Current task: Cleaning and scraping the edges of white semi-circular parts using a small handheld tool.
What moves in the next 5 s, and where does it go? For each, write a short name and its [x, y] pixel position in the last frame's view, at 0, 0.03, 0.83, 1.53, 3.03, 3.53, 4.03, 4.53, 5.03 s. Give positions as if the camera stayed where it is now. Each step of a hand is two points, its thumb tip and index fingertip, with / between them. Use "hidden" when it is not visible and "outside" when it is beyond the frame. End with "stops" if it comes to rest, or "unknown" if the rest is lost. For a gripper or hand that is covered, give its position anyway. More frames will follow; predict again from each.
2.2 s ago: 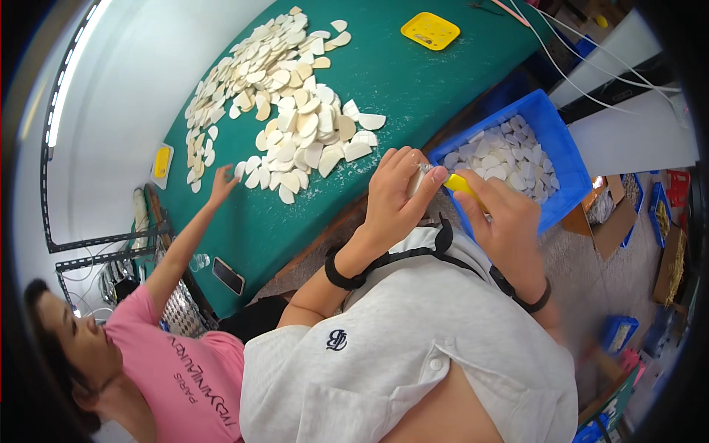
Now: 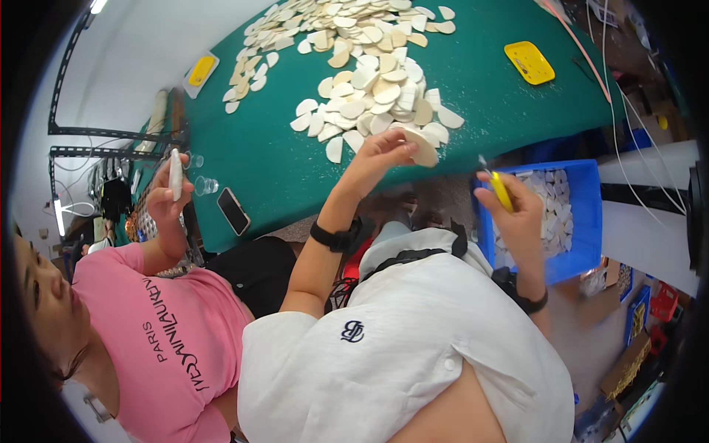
yellow-handled scraping knife: [498, 187] [497, 186] [507, 196] [499, 195] [510, 188] [519, 207] [557, 211] [495, 192] [507, 187]
white semi-circular part: [418, 146] [431, 153] [466, 178] [454, 193] [462, 181] [488, 206] hidden hidden hidden
white semi-circular part: [333, 150] [333, 150] [333, 150] [333, 150] [333, 150] [333, 150] [345, 141] [451, 172] [480, 199]
left hand: [410, 143]/[416, 137] [426, 150]/[433, 143] [472, 187]/[472, 184] [484, 191]/[460, 192] [476, 181]/[454, 197] [464, 165]/[467, 174] [351, 150]/[335, 140] [450, 158]/[463, 144] [484, 213]/[488, 178]
right hand: [481, 197]/[489, 179] [474, 193]/[482, 174] [510, 203]/[510, 184] [497, 208]/[503, 183] [507, 198]/[512, 179] [497, 208]/[505, 199] [546, 210]/[556, 198] [473, 195]/[480, 182] [499, 191]/[496, 187]

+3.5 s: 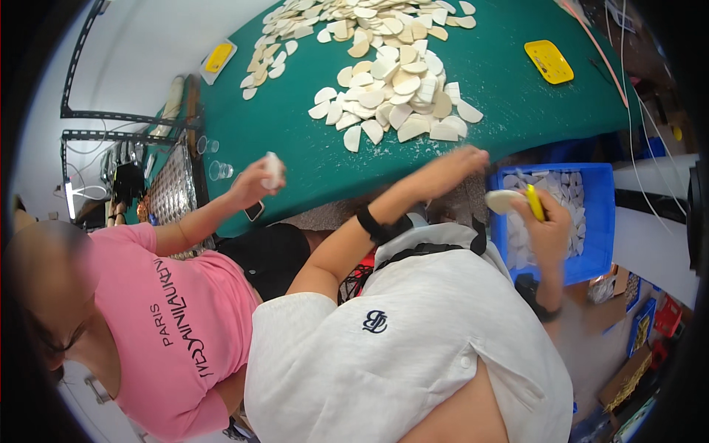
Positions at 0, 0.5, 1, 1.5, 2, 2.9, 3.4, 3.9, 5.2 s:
yellow-handled scraping knife: [535, 203] [572, 211] [512, 185] [524, 180] [512, 191] [508, 191] [505, 190] [501, 191] [531, 246]
white semi-circular part: [352, 138] [363, 131] [476, 157] [503, 190] [493, 175] [489, 171] [488, 171] [480, 174] [557, 206]
left hand: [483, 158]/[485, 167] [369, 140]/[353, 129] [470, 147]/[482, 135] [501, 206]/[506, 171] [495, 182]/[491, 165] [495, 175]/[480, 167] [493, 173]/[478, 165] [488, 173]/[473, 167] [533, 228]/[531, 215]
right hand: [513, 203]/[521, 194] [561, 208]/[572, 198] [490, 187]/[498, 174] [516, 184]/[514, 180] [511, 200]/[516, 179] [508, 200]/[513, 180] [506, 200]/[511, 180] [503, 201]/[508, 182] [523, 251]/[539, 244]

